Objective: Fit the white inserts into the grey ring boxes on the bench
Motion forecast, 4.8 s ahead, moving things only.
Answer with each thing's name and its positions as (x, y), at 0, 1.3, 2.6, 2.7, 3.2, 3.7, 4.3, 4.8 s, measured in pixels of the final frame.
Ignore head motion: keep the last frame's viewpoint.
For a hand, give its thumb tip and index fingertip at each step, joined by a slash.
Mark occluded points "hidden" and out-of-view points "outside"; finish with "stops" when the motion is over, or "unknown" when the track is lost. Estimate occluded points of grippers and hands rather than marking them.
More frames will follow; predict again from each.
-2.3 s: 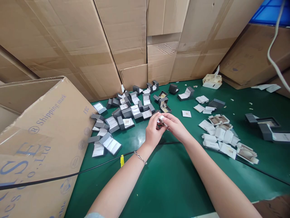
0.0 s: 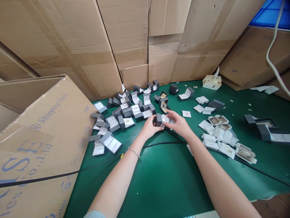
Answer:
left hand: (164, 129)/(159, 116) (161, 128)/(160, 117) (160, 126)/(158, 116) (160, 126)/(158, 115) (160, 126)/(157, 115) (159, 125)/(158, 113) (160, 123)/(159, 123) (161, 123)/(162, 121)
right hand: (165, 123)/(165, 111) (162, 126)/(160, 126) (162, 124)/(160, 124) (162, 124)/(159, 122) (162, 123)/(157, 120) unknown

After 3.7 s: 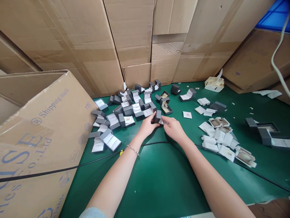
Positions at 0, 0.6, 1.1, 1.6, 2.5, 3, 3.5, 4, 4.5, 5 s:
grey ring box: (158, 118) (164, 120) (164, 119) (165, 119) (164, 119) (162, 118) (162, 118) (162, 118) (171, 116) (176, 97)
white folding ring insert: (161, 121) (163, 122) (163, 122) (164, 123) (163, 120) (162, 120) (162, 120) (163, 120) (166, 116) (177, 96)
white square card with gold logo: (187, 114) (187, 114) (187, 114) (187, 114) (187, 114) (187, 114) (187, 114) (187, 114) (187, 114) (179, 108)
left hand: (158, 124)/(158, 112) (160, 122)/(159, 122) (160, 123)/(161, 120) (161, 123)/(161, 124) (161, 125)/(161, 128) (161, 125)/(159, 132) (160, 124)/(157, 130) (163, 130)/(160, 134) (161, 124)/(156, 131) (162, 124)/(156, 131)

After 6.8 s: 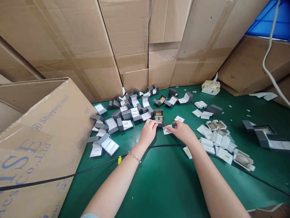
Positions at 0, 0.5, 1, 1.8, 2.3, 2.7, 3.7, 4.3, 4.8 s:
grey ring box: (159, 118) (159, 119) (166, 122) (165, 121) (164, 122) (166, 124) (168, 127) (165, 122) (163, 121)
white square card: (168, 130) (170, 117) (166, 123) (163, 124) (164, 124) (165, 126) (167, 125) (164, 122) (163, 121)
left hand: (156, 124)/(158, 125) (157, 124)/(159, 125) (163, 131)/(164, 132) (164, 134)/(163, 129) (164, 134)/(164, 130) (166, 136)/(165, 133) (168, 137)/(165, 134) (167, 136)/(163, 130) (162, 130)/(163, 130)
right hand: (167, 126)/(172, 127) (173, 118)/(172, 120) (172, 122)/(166, 121) (167, 123)/(163, 122) (168, 122)/(168, 124) (166, 121)/(168, 119) (167, 122)/(167, 125) (167, 126)/(167, 127) (175, 122)/(171, 119)

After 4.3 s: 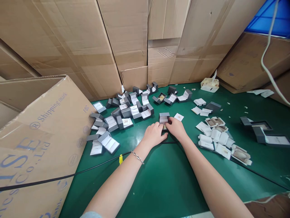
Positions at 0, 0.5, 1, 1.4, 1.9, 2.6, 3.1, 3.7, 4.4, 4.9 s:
grey ring box: (164, 120) (163, 118) (162, 118) (166, 119) (167, 121) (172, 123) (162, 118) (162, 113) stops
white square card with gold logo: (179, 117) (177, 118) (176, 115) (165, 118) (166, 120) (170, 123) (161, 117) (160, 117) hidden hidden
white folding ring insert: (215, 122) (215, 122) (215, 122) (215, 122) (215, 122) (215, 122) (214, 118) (213, 113) (162, 118) (160, 117)
left hand: (167, 134)/(163, 127) (162, 128)/(162, 127) (160, 125)/(162, 125) (163, 128)/(165, 128) (164, 130)/(166, 130) (164, 130)/(166, 131) (160, 123)/(161, 126) (151, 118)/(154, 117) (160, 125)/(157, 114) (159, 124)/(157, 115)
right hand: (167, 123)/(167, 124) (175, 119)/(171, 116) (178, 116)/(176, 116) (169, 117)/(167, 117) (168, 118)/(169, 122) (168, 119)/(170, 113) (203, 115)/(205, 113) (209, 112)/(208, 113) (171, 113)/(167, 114) (158, 123)/(161, 112)

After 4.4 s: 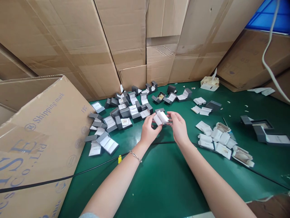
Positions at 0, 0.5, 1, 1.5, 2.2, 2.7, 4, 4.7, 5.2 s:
grey ring box: (160, 111) (160, 111) (160, 111) (160, 111) (160, 111) (160, 115) (160, 118) stops
white folding ring insert: (161, 118) (159, 117) (161, 116) (155, 122) (155, 125) (162, 119) (162, 122) stops
left hand: (159, 125)/(156, 114) (158, 124)/(156, 115) (158, 124)/(155, 112) (146, 119)/(157, 121) (153, 122)/(157, 124) (156, 120)/(157, 121) (159, 126)/(159, 124) stops
right hand: (171, 113)/(166, 114) (157, 123)/(160, 112) (161, 122)/(162, 113) (157, 128)/(154, 117) (155, 129)/(152, 118) (163, 124)/(160, 115) (160, 126)/(158, 119) (158, 124)/(159, 119) (158, 125)/(158, 120)

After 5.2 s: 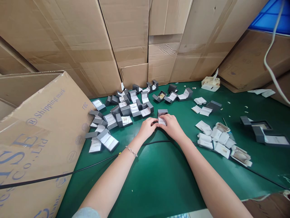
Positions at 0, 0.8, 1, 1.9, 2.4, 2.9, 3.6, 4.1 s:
grey ring box: (162, 117) (162, 117) (162, 117) (159, 115) (162, 118) (157, 119) (157, 120) (158, 121)
left hand: (157, 124)/(160, 122) (156, 122)/(160, 119) (156, 123)/(160, 120) (156, 123)/(158, 117) (154, 122)/(157, 123) (163, 127)/(154, 111) (164, 128)/(157, 115) (165, 129)/(157, 117)
right hand: (158, 124)/(159, 119) (158, 124)/(158, 120) (158, 127)/(157, 120) (163, 121)/(159, 118) (162, 124)/(165, 118) (165, 122)/(161, 113) (165, 118)/(162, 116) (164, 118)/(161, 118)

